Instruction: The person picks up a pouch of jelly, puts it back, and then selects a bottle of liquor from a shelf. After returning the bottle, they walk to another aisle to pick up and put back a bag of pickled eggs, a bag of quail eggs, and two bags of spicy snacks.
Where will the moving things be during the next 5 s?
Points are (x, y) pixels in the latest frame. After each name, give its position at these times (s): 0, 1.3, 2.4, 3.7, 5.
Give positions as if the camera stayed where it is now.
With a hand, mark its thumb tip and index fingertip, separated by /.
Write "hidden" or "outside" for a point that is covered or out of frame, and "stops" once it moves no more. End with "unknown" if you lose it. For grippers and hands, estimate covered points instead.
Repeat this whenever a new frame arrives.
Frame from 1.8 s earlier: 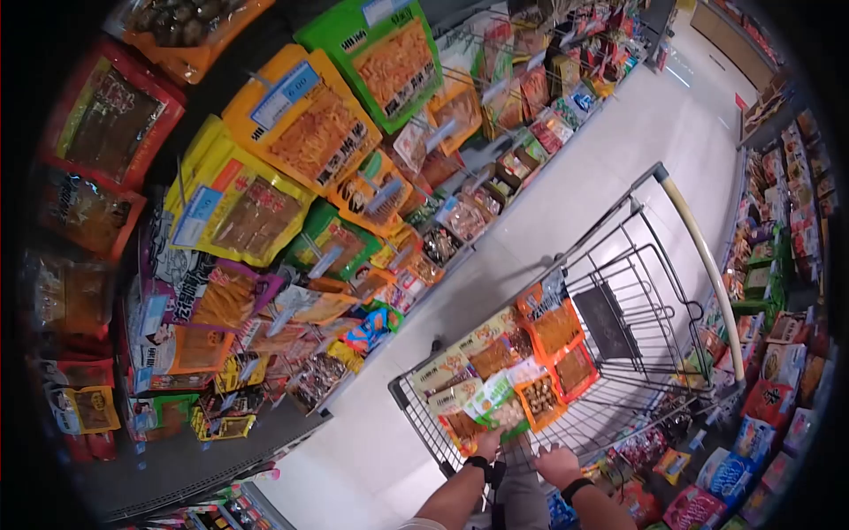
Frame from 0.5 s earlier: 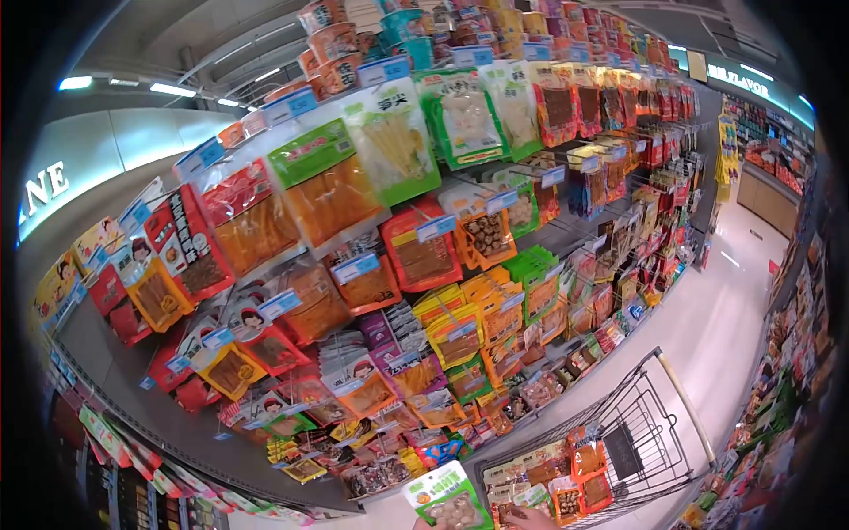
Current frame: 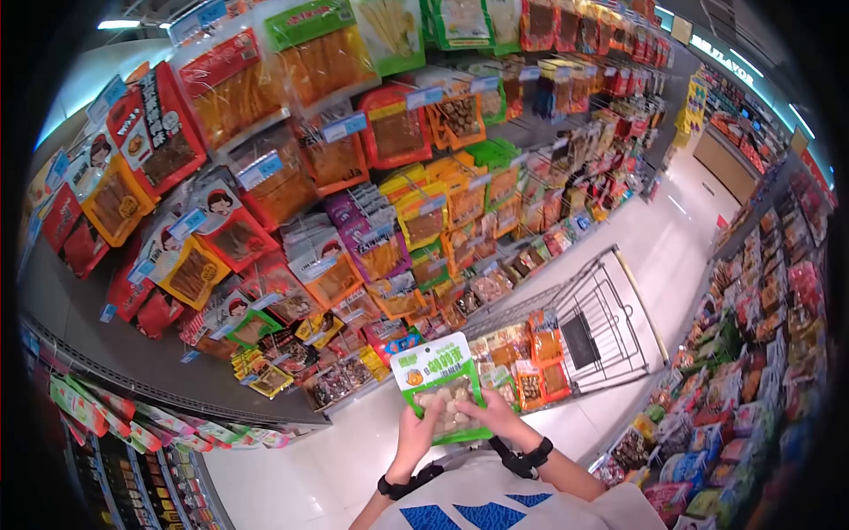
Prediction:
wire shopping cart: (560, 347) (560, 347) (560, 347) (571, 344) (592, 383)
green pouch of pickled quail eggs: (442, 388) (617, 390) (646, 379) (589, 388) (506, 350)
left hand: (439, 405)/(442, 401) (618, 406)/(608, 391) (639, 396)/(628, 382) (590, 396)/(575, 388) (504, 355)/(492, 348)
right hand: (459, 408)/(457, 400) (625, 397)/(612, 396) (664, 416)/(659, 393) (661, 371)/(669, 362) (657, 425)/(670, 420)

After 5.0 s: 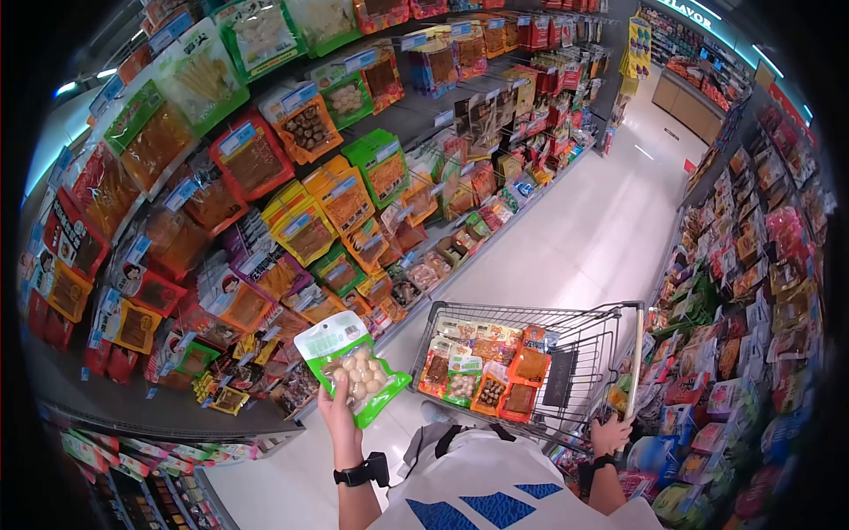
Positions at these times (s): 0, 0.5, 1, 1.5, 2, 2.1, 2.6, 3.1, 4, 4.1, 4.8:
wire shopping cart: (528, 371) (518, 351) (493, 333) (561, 308) stops
green pouch of pickled quail eggs: (350, 370) (314, 348) (298, 334) (304, 304) (286, 234) (281, 230) (307, 191) (339, 178) (396, 117) (402, 107) (377, 95)
left hand: (342, 376)/(338, 368) (302, 353)/(299, 345) (283, 344)/(283, 336) (285, 315)/(285, 307) (283, 242)/(266, 232) (265, 238)/(281, 228) (285, 199)/(318, 188) (335, 195)/(344, 186) (381, 134)/(379, 118) (381, 123)/(379, 106) (369, 93)/(364, 77)
right hand: (596, 423)/(614, 415) (585, 426)/(604, 423) (474, 383)/(480, 372) (316, 314)/(317, 300) (290, 248)/(289, 232) (290, 243)/(283, 228) (306, 224)/(297, 206) (331, 198)/(332, 174) (367, 145)/(388, 110) (372, 134)/(393, 107) (376, 122)/(386, 103)

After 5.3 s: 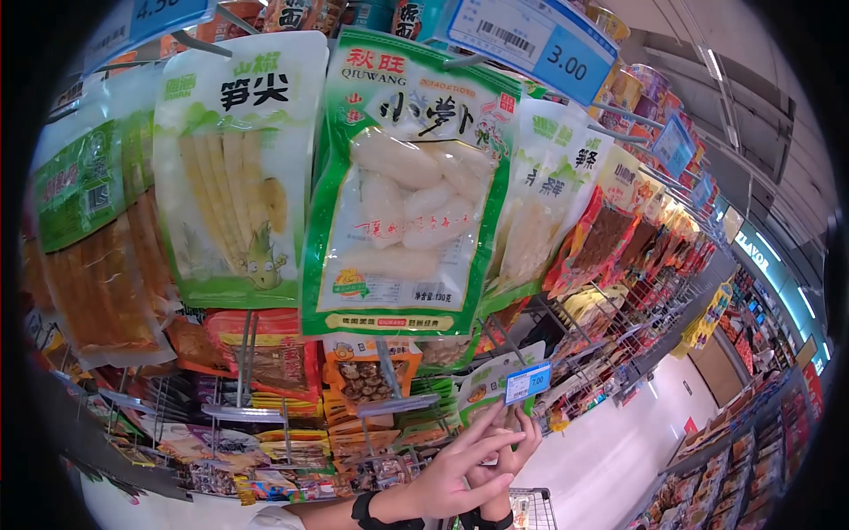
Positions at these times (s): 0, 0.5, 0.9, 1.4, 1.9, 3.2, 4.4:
green pouch of pickled quail eggs: (499, 394) (493, 387) (466, 353) (461, 344) stops
left hand: (510, 479)/(521, 436) (500, 494)/(514, 453) (482, 504)/(494, 466) (453, 502)/(462, 487) (466, 509)/(479, 502) (449, 503)/(450, 488) outside
right hand: (468, 441)/(491, 420) (471, 433)/(488, 412) (433, 399)/(466, 361) (475, 494)/(490, 475) outside outside outside

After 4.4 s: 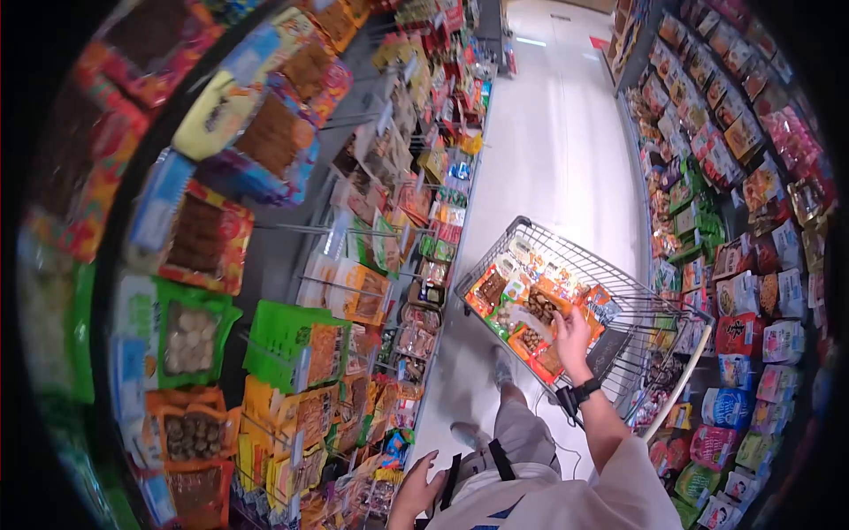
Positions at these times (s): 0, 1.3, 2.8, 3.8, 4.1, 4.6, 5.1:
orange pouch of spiced quail eggs: (548, 307) outside outside (299, 522) (303, 527) outside (314, 484)
left hand: (443, 474)/(435, 454) outside outside outside/(295, 529) outside outside (301, 517)/(294, 512)
right hand: (555, 319)/(559, 321) outside outside/(325, 521) outside outside outside (311, 524)/(307, 502)

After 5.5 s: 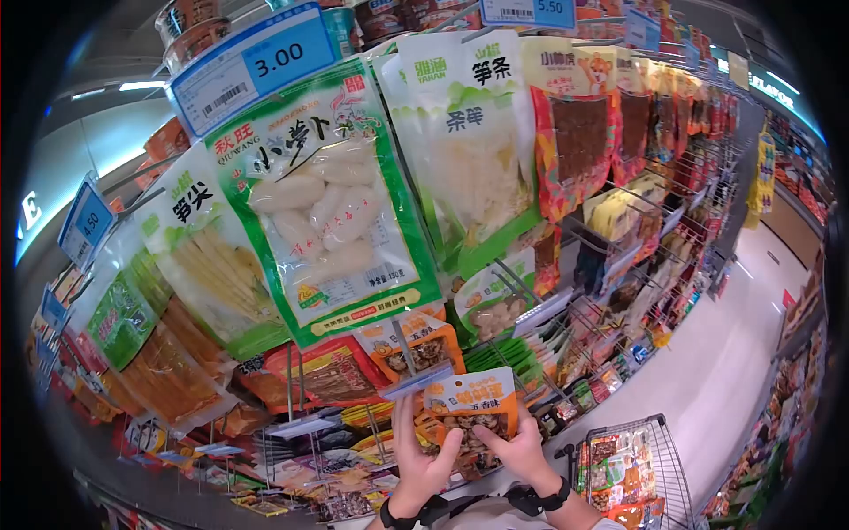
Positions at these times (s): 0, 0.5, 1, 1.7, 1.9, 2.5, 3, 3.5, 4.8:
orange pouch of spiced quail eggs: (470, 416) (437, 395) (423, 376) (419, 356) stops
left hand: (456, 432)/(410, 394) (463, 410)/(423, 382) (460, 392)/(414, 353) (454, 422)/(435, 389) (473, 492)/(477, 461) outside/(464, 513) (547, 529)/(553, 506) (546, 524)/(541, 512) outside/(507, 528)
right hand: (478, 428)/(486, 405) (453, 413)/(454, 377) (443, 399)/(446, 362) (488, 434)/(500, 418) (494, 482)/(502, 472) outside (605, 509)/(609, 501) (600, 513)/(598, 514) (632, 483)/(627, 483)

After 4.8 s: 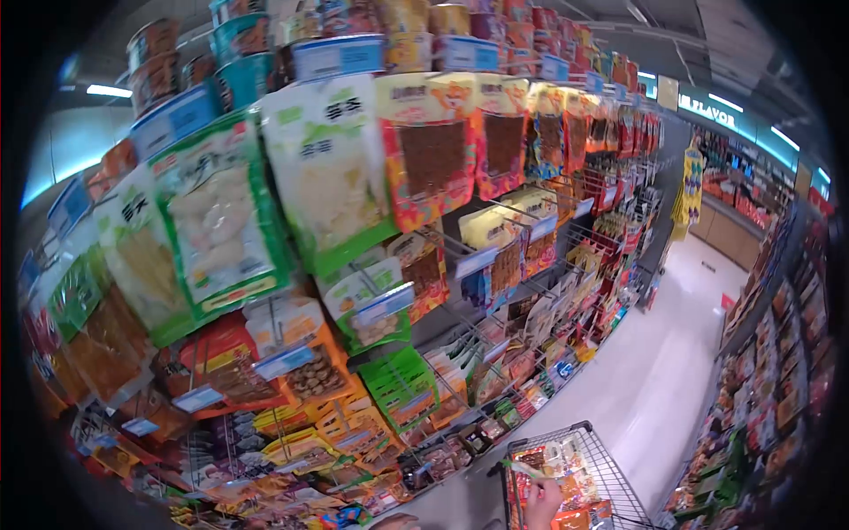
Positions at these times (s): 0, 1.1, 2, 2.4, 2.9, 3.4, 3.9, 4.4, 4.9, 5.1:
green pouch of pickled quail eggs: (531, 476) (349, 504) (406, 489) (356, 489) (357, 497) (400, 529) outside (379, 520) (396, 479) (393, 455)
left hand: outside outside/(339, 516) (376, 526)/(358, 478) (341, 493)/(399, 484) (345, 505)/(398, 502) outside/(357, 513) outside outside/(340, 524) (379, 481)/(383, 473) (387, 460)/(417, 450)
right hand: (553, 486)/(547, 486) (349, 528)/(362, 509) (384, 525)/(406, 507) outside outside outside/(380, 529) outside/(394, 528) outside/(393, 519) (435, 504)/(426, 476) outside/(403, 500)

